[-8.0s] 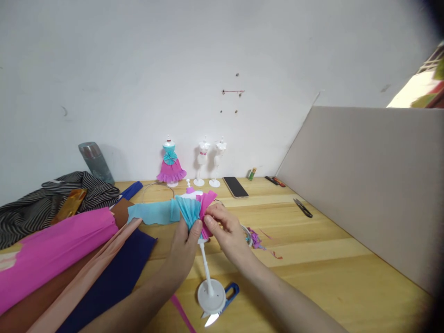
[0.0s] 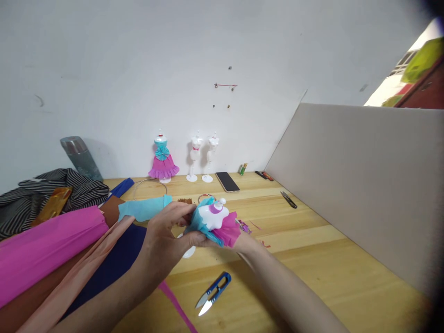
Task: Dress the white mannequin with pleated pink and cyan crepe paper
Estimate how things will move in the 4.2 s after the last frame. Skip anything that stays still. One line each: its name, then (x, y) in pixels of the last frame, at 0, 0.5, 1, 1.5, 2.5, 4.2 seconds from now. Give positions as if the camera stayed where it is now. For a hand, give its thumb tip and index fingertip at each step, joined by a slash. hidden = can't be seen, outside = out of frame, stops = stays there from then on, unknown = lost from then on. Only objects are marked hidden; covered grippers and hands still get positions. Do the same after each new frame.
white mini mannequin on stand: (209, 220) (208, 221) (209, 214) (208, 215) (208, 216) (205, 230)
pleated cyan crepe paper: (199, 224) (199, 224) (204, 220) (204, 221) (201, 219) (194, 240)
pleated pink crepe paper: (229, 229) (228, 231) (228, 222) (228, 221) (226, 225) (220, 239)
left hand: (200, 235)/(204, 214) (196, 230)/(202, 213) (192, 225)/(193, 228) (192, 220)/(193, 231) (200, 230)/(199, 233) (206, 201)/(204, 207)
right hand: (187, 238)/(194, 237) (186, 235)/(183, 227) (190, 237)/(188, 231) (195, 241)/(194, 230) (188, 245)/(192, 237) (188, 251)/(197, 240)

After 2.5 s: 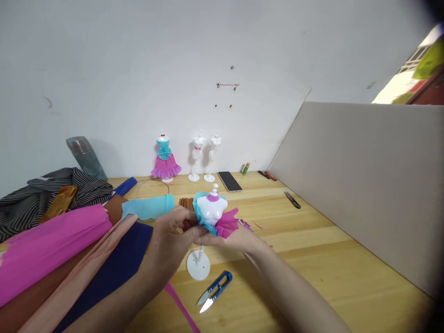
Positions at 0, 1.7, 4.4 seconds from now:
white mini mannequin on stand: (210, 215) (206, 228) hidden
pleated cyan crepe paper: (202, 217) (195, 238) (201, 228)
pleated pink crepe paper: (227, 223) (221, 237) hidden
left hand: (201, 227)/(200, 231) (207, 199)/(205, 205) (197, 222)/(194, 231)

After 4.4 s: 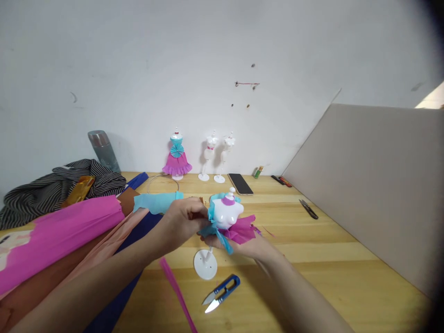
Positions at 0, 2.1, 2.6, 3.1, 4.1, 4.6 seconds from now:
white mini mannequin on stand: hidden (223, 217) (223, 216) (224, 213) (224, 212) (230, 210)
pleated cyan crepe paper: (214, 228) (216, 211) (215, 206) (220, 204) (221, 203) (224, 202)
pleated pink crepe paper: hidden (241, 219) (240, 215) (240, 211) (241, 210) (246, 206)
left hand: (209, 222)/(206, 230) (209, 221)/(204, 231) (209, 211)/(203, 226) (212, 209)/(216, 216) (221, 215)/(226, 216) (220, 218)/(215, 193)

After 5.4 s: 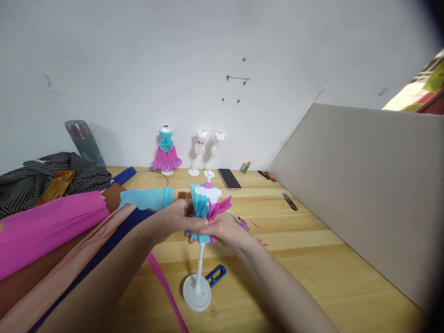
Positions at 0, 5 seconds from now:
white mini mannequin on stand: (205, 220) (216, 250)
pleated cyan crepe paper: (200, 211) (194, 256)
pleated pink crepe paper: (219, 208) (218, 282)
right hand: (190, 234)/(190, 230) (210, 220)/(203, 228)

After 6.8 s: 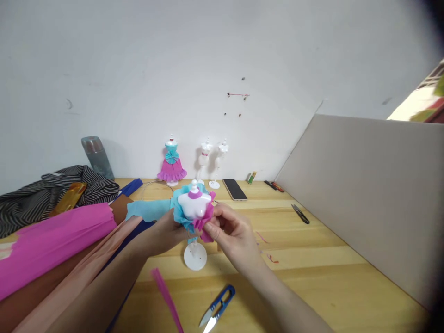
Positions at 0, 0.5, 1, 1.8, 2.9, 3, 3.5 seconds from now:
pleated pink crepe paper: (205, 222) (208, 221) (203, 219) (203, 201) (204, 212) (206, 216) (212, 228)
left hand: (208, 230)/(206, 226) (209, 231)/(213, 226) (207, 231)/(202, 220) (206, 211)/(206, 213) (204, 220)/(210, 211) (206, 224)/(210, 215) (208, 234)/(215, 211)
right hand: (203, 223)/(204, 224) (207, 220)/(207, 226) (209, 220)/(207, 215) (208, 219)/(197, 213) (208, 214)/(207, 216) (210, 213)/(211, 222) (223, 208)/(221, 215)

